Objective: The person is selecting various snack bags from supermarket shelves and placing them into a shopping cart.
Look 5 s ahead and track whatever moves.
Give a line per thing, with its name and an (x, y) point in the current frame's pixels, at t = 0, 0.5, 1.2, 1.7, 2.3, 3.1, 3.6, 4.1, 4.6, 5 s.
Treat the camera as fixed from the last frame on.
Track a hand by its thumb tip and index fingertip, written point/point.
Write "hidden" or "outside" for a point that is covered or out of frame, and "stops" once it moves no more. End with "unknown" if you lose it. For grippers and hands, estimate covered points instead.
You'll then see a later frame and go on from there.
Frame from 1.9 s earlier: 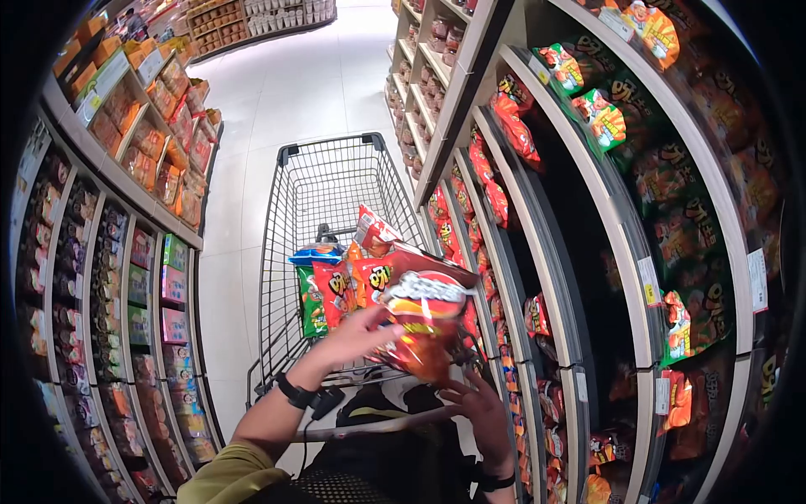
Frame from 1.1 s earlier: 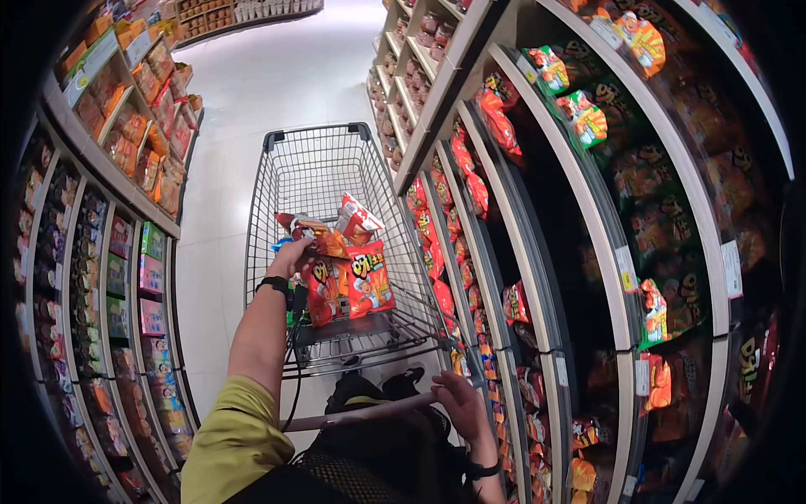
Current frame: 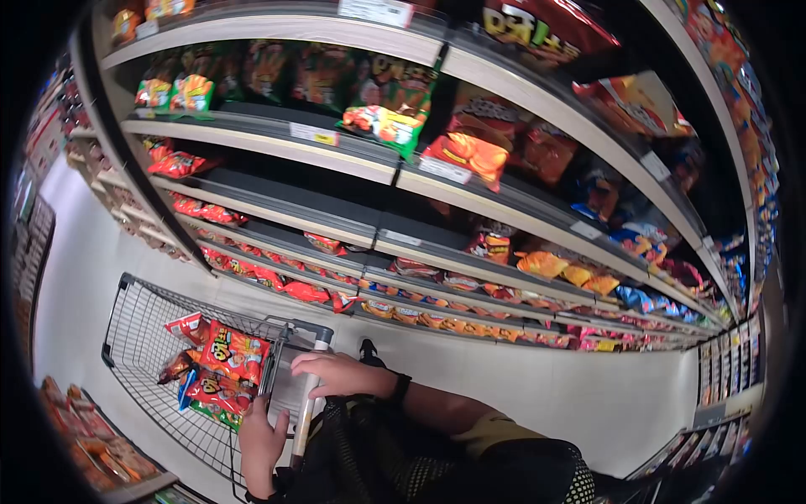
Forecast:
metal shopping cart: (201, 372) (221, 365) (290, 370) (353, 369) (365, 373) (328, 352) (383, 361) (423, 373) (457, 355) (466, 360)
left hand: (285, 413)/(267, 399) (328, 392)/(313, 378) (399, 364)/(384, 352) (454, 352)/(447, 338) (460, 347)/(454, 333) (435, 338)/(429, 326) (448, 345)/(438, 336) (477, 359)/(467, 358) (500, 357)/(494, 360) (501, 360)/(496, 363)
right hand: (315, 393)/(299, 370) (338, 390)/(322, 375) (421, 362)/(410, 355) (462, 354)/(454, 345) (474, 349)/(469, 340) (444, 335)/(436, 330) (481, 344)/(469, 335) (560, 305)/(557, 299) (587, 280)/(586, 273) (585, 266)/(587, 259)

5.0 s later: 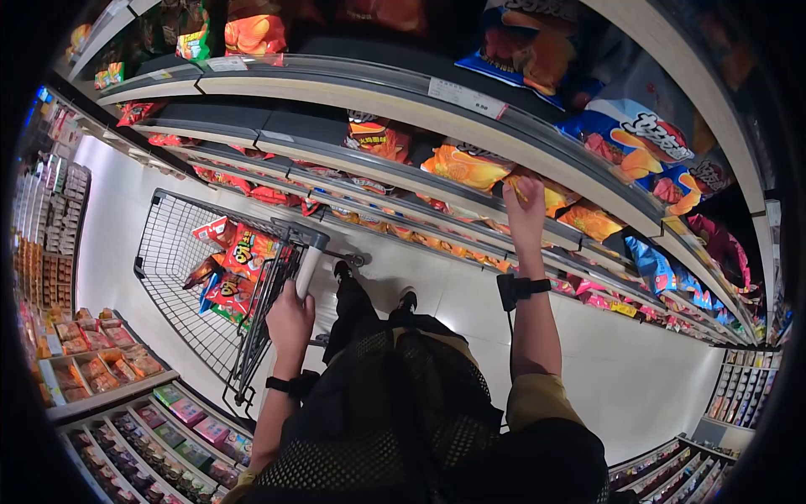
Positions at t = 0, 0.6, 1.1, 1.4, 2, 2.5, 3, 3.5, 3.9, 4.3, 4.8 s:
metal shopping cart: (220, 277) (220, 275) (216, 269) (217, 276) (239, 286) stops
orange and cream chip bag: (469, 165) (470, 171) (469, 171) (471, 172) (453, 210) (389, 211) (372, 222) (373, 241) (365, 246) (250, 283) (237, 277)
left hand: (307, 293)/(294, 294) (300, 293)/(286, 293) (304, 282)/(286, 287) (319, 290)/(297, 287) (365, 286)/(347, 255) (373, 274)/(359, 231) (350, 274)/(340, 246) (346, 269)/(348, 259) (336, 272)/(340, 263) (232, 309)/(242, 309) (223, 277)/(231, 280)
right hand: (508, 184)/(524, 173) (487, 172)/(495, 164) (487, 169)/(492, 160) (497, 161)/(501, 153) (471, 225)/(470, 215) (422, 223)/(417, 209) (400, 271)/(393, 243) (404, 269)/(402, 233) (399, 282)/(395, 233) (399, 306)/(389, 267) (399, 281)/(394, 252)

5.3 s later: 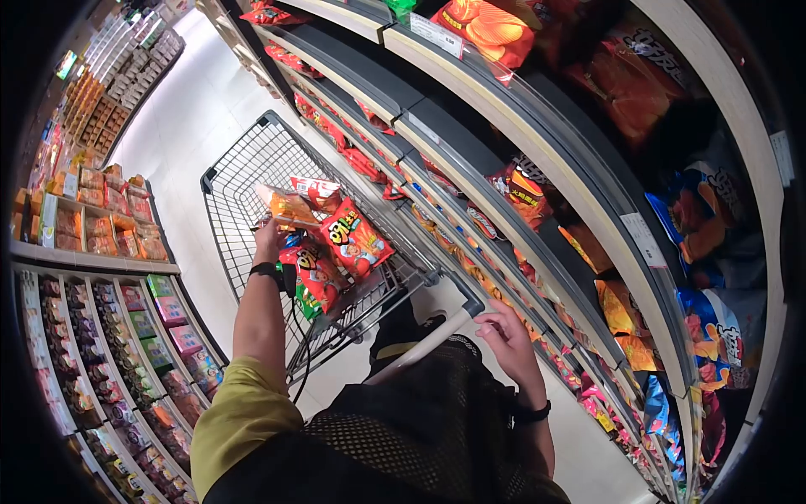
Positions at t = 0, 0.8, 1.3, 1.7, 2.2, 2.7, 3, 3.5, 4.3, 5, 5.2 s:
metal shopping cart: (305, 239) (339, 270) (340, 269) (303, 263) (236, 248) (193, 244) (182, 245) (171, 230) (145, 166) (128, 179) (124, 181)
orange and cream chip bag: (287, 205) (274, 195) stops
left hand: (277, 214)/(278, 218) (383, 378)/(366, 361) (372, 388)/(359, 385) (356, 377)/(341, 373) (293, 346)/(284, 340) (242, 317)/(235, 311) (231, 312)/(224, 307) (223, 291)/(214, 290) (170, 214)/(163, 214) (147, 209)/(144, 209) (142, 203)/(138, 204)
right hand: (484, 325)/(489, 299) (452, 335)/(449, 308) (455, 345)/(448, 315) (424, 342)/(422, 307) (359, 315)/(353, 282) (299, 287)/(297, 253) (282, 278)/(278, 248) (268, 237)/(264, 218) (207, 164)/(203, 153) (179, 165)/(178, 154) (170, 161)/(172, 149)

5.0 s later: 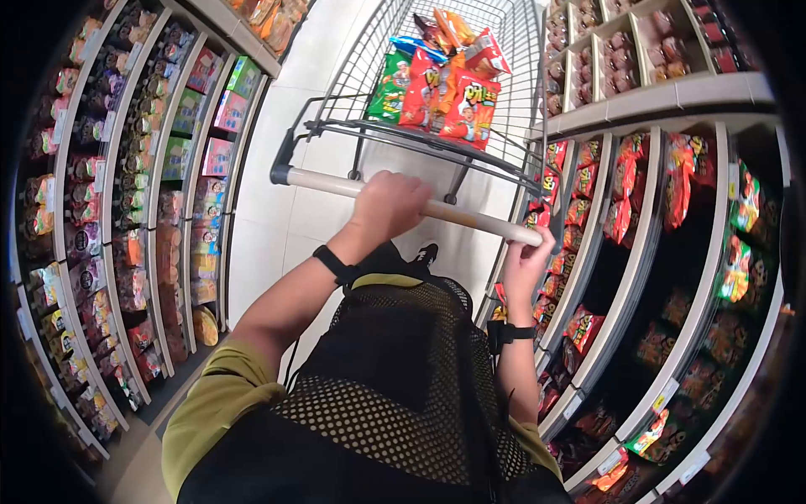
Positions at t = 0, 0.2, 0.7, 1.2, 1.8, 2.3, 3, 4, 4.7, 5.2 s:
metal shopping cart: (441, 82) (424, 55) (477, 4) outside (589, 11) (590, 1) outside (552, 29) (519, 79) (524, 88)
left hand: (419, 199)/(418, 198) (419, 167)/(414, 165) (412, 94)/(407, 86) (460, 72)/(454, 63) (538, 79)/(532, 70) (553, 72)/(540, 60) (558, 59)/(550, 51) (544, 127)/(541, 109) (523, 187)/(517, 158) (528, 208)/(545, 190)
right hand: (519, 235)/(535, 224) (519, 207)/(538, 196) (512, 148)/(530, 136) (547, 122)/(562, 111) (617, 120)/(630, 109) (594, 130)/(616, 127) (429, 227)/(430, 237) (337, 262)/(340, 266) (296, 291)/(299, 287) (317, 303)/(320, 299)

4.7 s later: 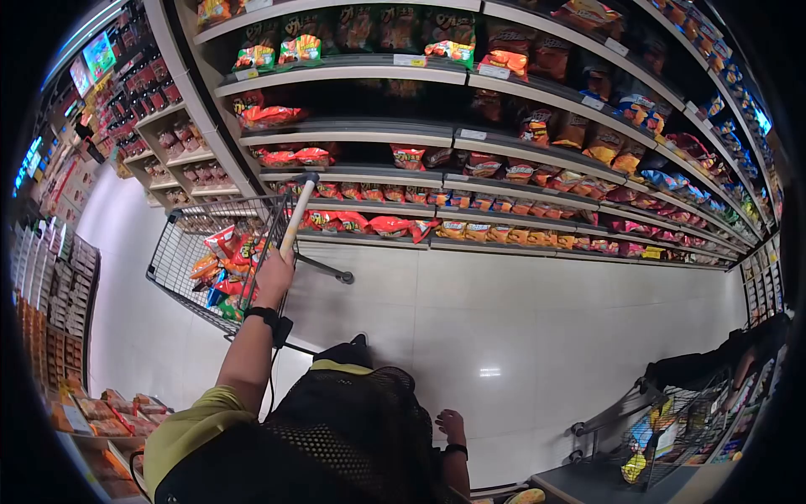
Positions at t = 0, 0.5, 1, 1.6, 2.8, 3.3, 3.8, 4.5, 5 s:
metal shopping cart: (227, 262) (231, 261) (236, 249) (240, 237) (242, 218) (226, 224) (209, 244) stops
red potato stick bag: (408, 156) (408, 156) (408, 156) (408, 156) (398, 150) (377, 141) (356, 149) (290, 161) (294, 165)
left hand: (290, 249)/(276, 256) (311, 238)/(298, 227) (329, 209)/(313, 202) (308, 192)/(301, 185) (321, 147)/(312, 153) (305, 162)/(298, 167) (291, 148)/(288, 144) (252, 150)/(261, 155) (259, 152)/(268, 159)
right hand: (440, 409)/(439, 407) (447, 389)/(447, 387) (450, 346)/(452, 347) (427, 196)/(425, 199) (403, 133)/(403, 135) (382, 123)/(384, 121) (365, 110)/(367, 114) (294, 127)/(299, 131) (276, 151)/(281, 148)

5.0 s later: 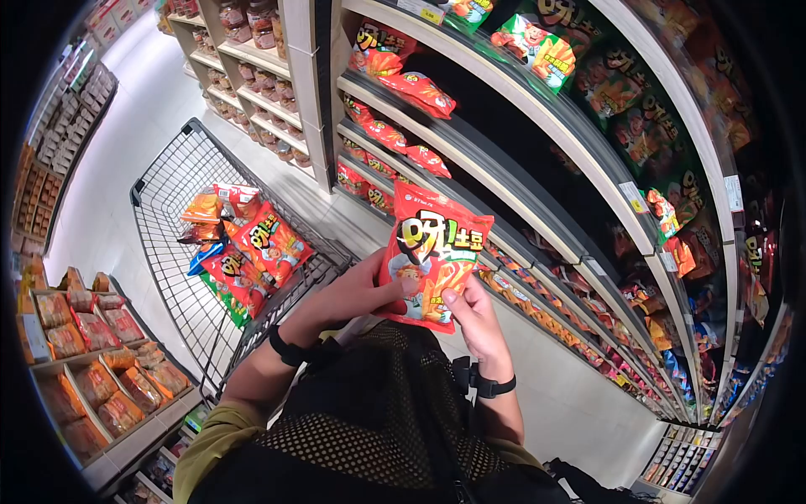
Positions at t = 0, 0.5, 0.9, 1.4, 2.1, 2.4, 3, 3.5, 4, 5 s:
red potato stick bag: (431, 257) (438, 253) (406, 239) (444, 287) (468, 281) (492, 247) (479, 208) (429, 234) (414, 247) (259, 276)
left hand: (416, 281)/(410, 255) (414, 264)/(419, 247) (374, 243)/(430, 265) (410, 288)/(414, 288) (427, 305)/(425, 257) (437, 269)/(425, 233) (478, 255)/(435, 226) (448, 298)/(416, 273) (421, 282)/(411, 246) (242, 284)/(230, 275)
right hand: (443, 289)/(441, 260) (484, 278)/(466, 258) (473, 277)/(452, 254) (503, 294)/(472, 273) (477, 292)/(481, 258) (501, 250)/(507, 227) (502, 212)/(503, 183) (455, 212)/(438, 196) (442, 214)/(430, 203) (469, 278)/(462, 273)

